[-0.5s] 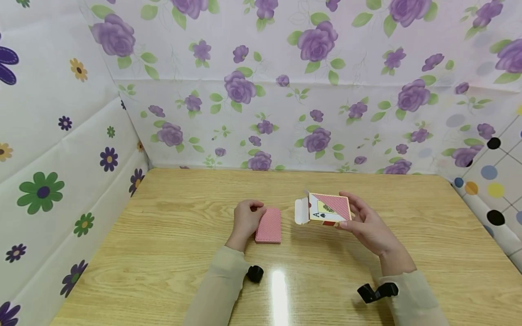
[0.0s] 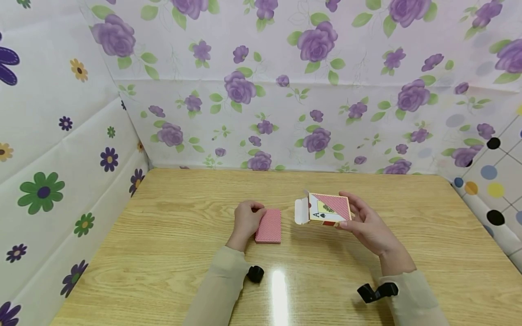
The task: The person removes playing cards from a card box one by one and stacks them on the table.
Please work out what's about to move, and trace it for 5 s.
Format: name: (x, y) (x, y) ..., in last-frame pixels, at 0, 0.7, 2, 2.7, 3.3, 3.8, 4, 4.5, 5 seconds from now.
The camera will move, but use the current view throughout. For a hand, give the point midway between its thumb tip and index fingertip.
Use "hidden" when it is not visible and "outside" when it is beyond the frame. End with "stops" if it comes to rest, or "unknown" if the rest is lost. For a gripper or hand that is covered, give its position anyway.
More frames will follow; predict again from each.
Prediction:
left hand: (263, 207) (262, 205) (265, 201) (271, 200) (275, 200) (278, 200) (280, 200) (285, 203) (290, 206)

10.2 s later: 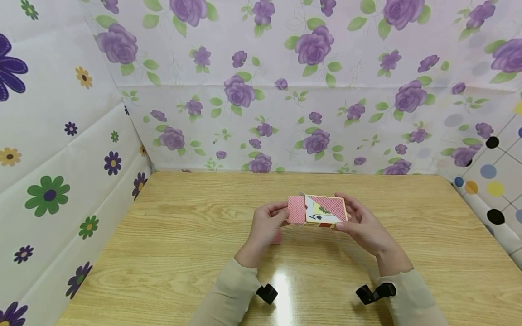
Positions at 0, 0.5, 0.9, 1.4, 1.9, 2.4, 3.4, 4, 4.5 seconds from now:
red-backed playing card: (296, 209) (295, 208) (293, 208) (291, 206) (289, 206) (288, 208) (282, 212) (276, 213) (273, 210)
left hand: (286, 206) (283, 205) (278, 201) (274, 200) (271, 198) (269, 197) (264, 194) (260, 195) (256, 193)

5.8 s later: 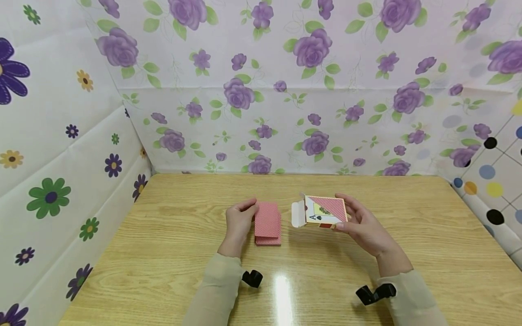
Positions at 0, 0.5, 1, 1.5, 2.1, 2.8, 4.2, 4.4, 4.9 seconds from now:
left hand: (255, 201) (256, 204) (256, 207) (257, 208) (258, 209) (258, 210) (261, 205) (263, 203) (268, 202)

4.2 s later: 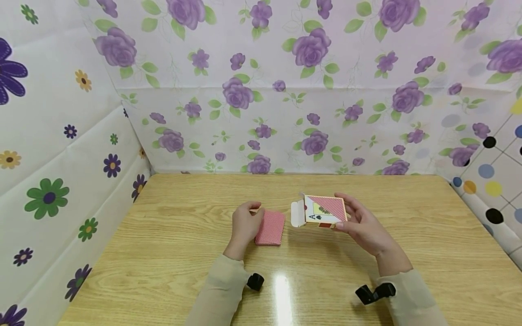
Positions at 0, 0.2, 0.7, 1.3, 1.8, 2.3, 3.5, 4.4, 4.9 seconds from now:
left hand: (260, 204) (262, 203) (267, 202) (271, 201) (278, 202) (284, 205) (292, 213) stops

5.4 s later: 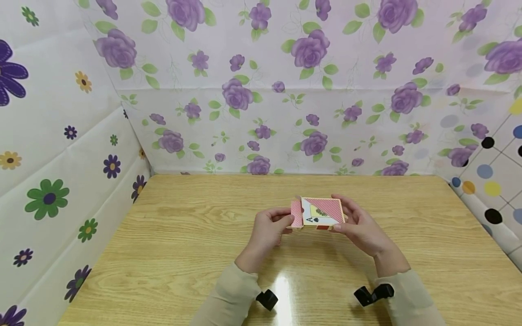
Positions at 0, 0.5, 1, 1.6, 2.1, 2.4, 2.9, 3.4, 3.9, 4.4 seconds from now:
open playing card box: (322, 213) (325, 211) (326, 210) (327, 209) stops
red-backed playing card: (297, 214) (294, 211) (292, 208) (288, 206) (284, 206) (283, 206) (277, 209) (274, 210) (278, 217) (278, 221)
left hand: (290, 212) (284, 209) (277, 205) (269, 201) (264, 197) (262, 196) (259, 195) (257, 196) (262, 199) (268, 203)

